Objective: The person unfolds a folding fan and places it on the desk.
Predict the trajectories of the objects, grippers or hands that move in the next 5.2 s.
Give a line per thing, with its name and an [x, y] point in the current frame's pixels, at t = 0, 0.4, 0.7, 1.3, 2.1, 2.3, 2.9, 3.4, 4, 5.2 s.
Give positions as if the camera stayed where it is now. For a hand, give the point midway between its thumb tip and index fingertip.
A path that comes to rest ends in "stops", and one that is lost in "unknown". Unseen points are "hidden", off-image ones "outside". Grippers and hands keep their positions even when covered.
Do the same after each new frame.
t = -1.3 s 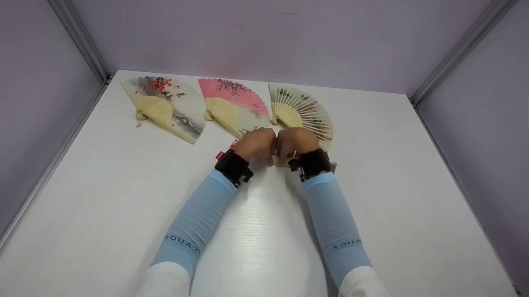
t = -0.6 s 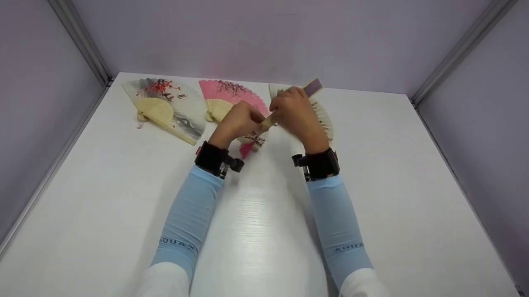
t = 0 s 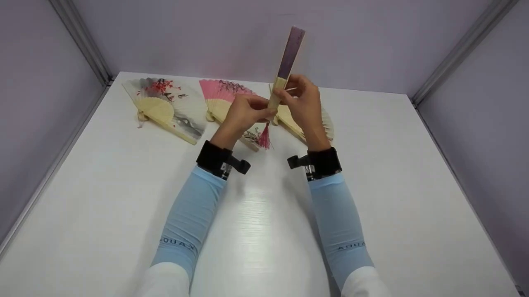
purple folding fan with pink tassel: [285, 70] [275, 79] [277, 81] [279, 82] [276, 79] [273, 77] [267, 68] [265, 57] [262, 50] [312, 87]
left hand: [276, 107] [277, 105] [277, 105] [277, 106] [271, 102] [268, 100] [261, 91] [255, 87] [250, 84] [301, 98]
right hand: [280, 83] [273, 92] [275, 95] [277, 98] [281, 97] [284, 97] [286, 88] [293, 85] [289, 84] [326, 124]

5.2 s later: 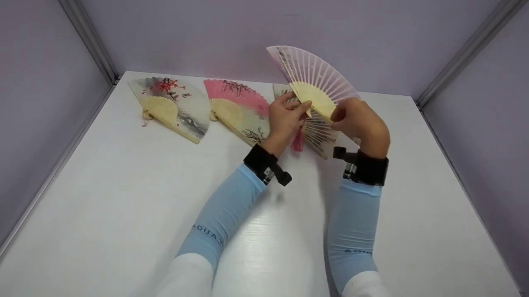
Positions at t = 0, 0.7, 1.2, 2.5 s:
purple folding fan with pink tassel: [317, 85] [364, 130] [360, 124] [366, 127]
left hand: [306, 97] [351, 131] [350, 132] [357, 134]
right hand: [332, 123] [372, 154] [365, 151] [365, 149]

